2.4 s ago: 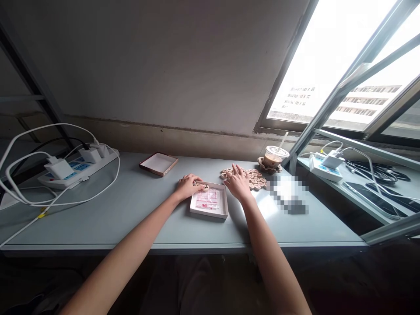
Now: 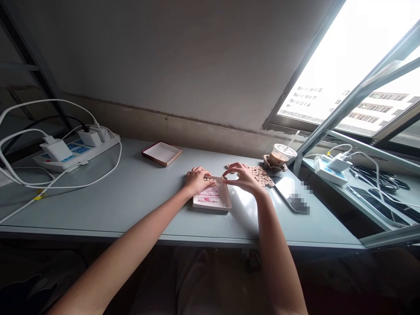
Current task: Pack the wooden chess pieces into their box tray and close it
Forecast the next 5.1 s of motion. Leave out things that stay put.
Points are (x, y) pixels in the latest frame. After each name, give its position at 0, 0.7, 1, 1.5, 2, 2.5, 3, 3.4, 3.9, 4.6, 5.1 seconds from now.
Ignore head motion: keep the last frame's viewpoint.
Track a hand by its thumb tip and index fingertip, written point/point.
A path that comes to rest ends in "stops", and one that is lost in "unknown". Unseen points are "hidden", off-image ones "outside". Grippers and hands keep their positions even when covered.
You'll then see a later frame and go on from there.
round wooden chess piece: (224, 179) (220, 182) (222, 183) (215, 183) stops
round wooden chess piece: hidden hidden hidden (245, 179) (211, 182) (221, 182) stops
round wooden chess piece: hidden hidden hidden hidden hidden hidden (229, 175) (206, 185) stops
left hand: (216, 182)/(211, 179) (214, 182)/(212, 178) (214, 182)/(212, 178) (203, 174)/(203, 173) (206, 172)/(206, 178) (204, 187)/(207, 176) (205, 182)/(208, 176) (208, 179)/(208, 177) (208, 185)/(208, 177) (206, 183)/(209, 177) (207, 181)/(208, 177)
right hand: (225, 180)/(225, 177) (221, 184)/(219, 181) (220, 184)/(221, 182) (240, 181)/(241, 178) (203, 188)/(200, 182) (231, 173)/(231, 168) (227, 173)/(230, 173) (209, 189)/(209, 184) (229, 172)/(226, 164) (230, 172)/(229, 171) (222, 172)/(221, 169)

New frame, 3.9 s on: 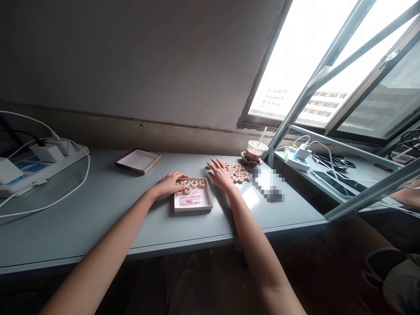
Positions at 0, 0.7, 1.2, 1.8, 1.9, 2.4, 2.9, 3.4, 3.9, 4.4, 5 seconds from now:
round wooden chess piece: hidden (209, 171) (203, 171) (194, 186) (195, 186) (193, 189) (191, 189) (189, 190) stops
round wooden chess piece: hidden hidden hidden hidden hidden hidden (211, 173) (200, 187) (194, 189) stops
round wooden chess piece: hidden hidden hidden hidden hidden hidden hidden hidden hidden (223, 176) (184, 192)
left hand: (188, 188)/(189, 180) (186, 186)/(189, 180) (187, 183)/(189, 179) (192, 185)/(189, 180) (191, 184)/(189, 180) (196, 185)/(193, 180) (195, 185)/(191, 180) (195, 184)/(191, 180) (184, 176)/(185, 176) stops
right hand: (209, 171)/(206, 164) (210, 172)/(209, 171) (202, 173)/(201, 170) (197, 191)/(193, 188) (197, 192)/(194, 188) (218, 173)/(218, 169) (209, 175)/(211, 174) (201, 191)/(202, 186) (221, 174)/(225, 176) (222, 175)/(224, 178) (184, 197)/(180, 194)

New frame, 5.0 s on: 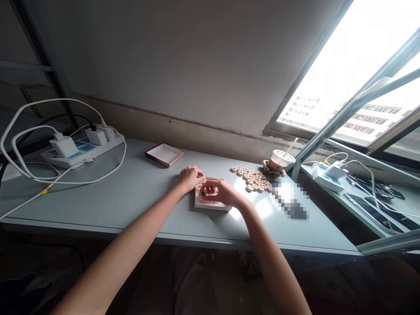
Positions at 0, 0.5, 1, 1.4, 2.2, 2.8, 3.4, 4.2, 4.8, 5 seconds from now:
round wooden chess piece: hidden hidden hidden (239, 189) (211, 192) (208, 196) hidden hidden hidden hidden
round wooden chess piece: hidden hidden hidden hidden hidden (238, 190) (218, 196) (215, 198) hidden hidden
left hand: (206, 178)/(204, 179) (205, 177)/(204, 179) (214, 183)/(212, 170) (212, 177)/(213, 175) (214, 191)/(211, 170) (214, 192)/(212, 179) (213, 191)/(213, 179) (218, 192)/(214, 179) stops
right hand: (206, 195)/(203, 192) (217, 184)/(216, 186) (251, 195)/(250, 187) (237, 191)/(237, 189) (226, 180)/(225, 179) (236, 192)/(237, 186) (216, 198)/(218, 196) (236, 174)/(235, 168) (228, 196)/(227, 196) (227, 197)/(226, 198)

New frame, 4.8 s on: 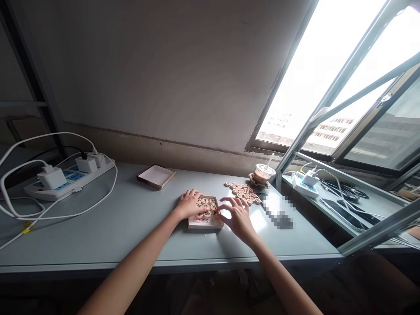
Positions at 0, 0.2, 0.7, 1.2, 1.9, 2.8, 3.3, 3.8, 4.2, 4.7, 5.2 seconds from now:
left hand: (209, 210)/(205, 197) (209, 210)/(205, 197) (209, 210)/(205, 198) (194, 194)/(194, 194) (194, 196)/(195, 197) stops
right hand: (218, 213)/(218, 213) (218, 215)/(217, 216) (218, 215)/(217, 217) (237, 199)/(237, 193) (200, 221)/(194, 214) (210, 218)/(208, 216) (233, 201)/(231, 200) (206, 222)/(203, 217) (208, 226)/(207, 226) (224, 191)/(224, 186) (226, 190)/(225, 185)

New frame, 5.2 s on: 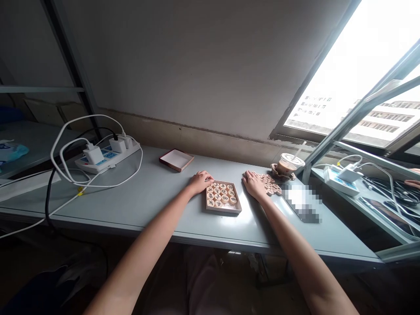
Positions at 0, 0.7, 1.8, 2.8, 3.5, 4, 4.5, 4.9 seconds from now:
round wooden chess piece: (245, 177) (233, 202) (228, 204) stops
round wooden chess piece: hidden hidden hidden hidden hidden (260, 198) (215, 181) (212, 182)
left hand: (212, 180)/(213, 182) (218, 180)/(216, 182) (228, 198)/(224, 182) (229, 197)/(224, 182) (227, 193)/(224, 182) (210, 178)/(210, 180) (214, 175)/(212, 180) (216, 180)/(213, 182)
right hand: (245, 178)/(244, 173) (233, 204)/(233, 201) (236, 208)/(231, 198) (239, 206)/(239, 201) (247, 207)/(243, 199) (261, 197)/(258, 196) (214, 183)/(213, 180) (240, 174)/(243, 168)

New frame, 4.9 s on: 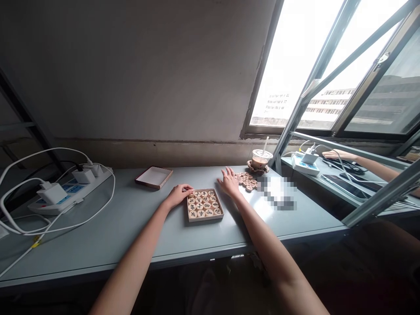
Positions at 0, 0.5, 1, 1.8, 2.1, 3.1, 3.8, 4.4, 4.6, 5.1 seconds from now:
round wooden chess piece: hidden (226, 179) (219, 183) (199, 192) (197, 193) hidden hidden (198, 192) stops
round wooden chess piece: hidden hidden hidden hidden hidden hidden hidden (220, 179) (213, 188) (211, 191)
left hand: (195, 190)/(194, 192) (193, 190)/(196, 191) (193, 191)/(196, 191) (194, 191)/(196, 191) (195, 190)/(195, 191) (198, 195)/(196, 192) (197, 194)/(196, 192) (189, 200)/(180, 202) (191, 200)/(184, 209) (189, 199)/(180, 202)
right hand: (218, 178)/(221, 171) (226, 179)/(224, 174) (217, 180)/(220, 180) (198, 194)/(198, 191) (222, 180)/(221, 174) (208, 191)/(207, 189) (219, 181)/(219, 178) (221, 180)/(220, 180) (213, 189)/(212, 188) (216, 185)/(215, 180)

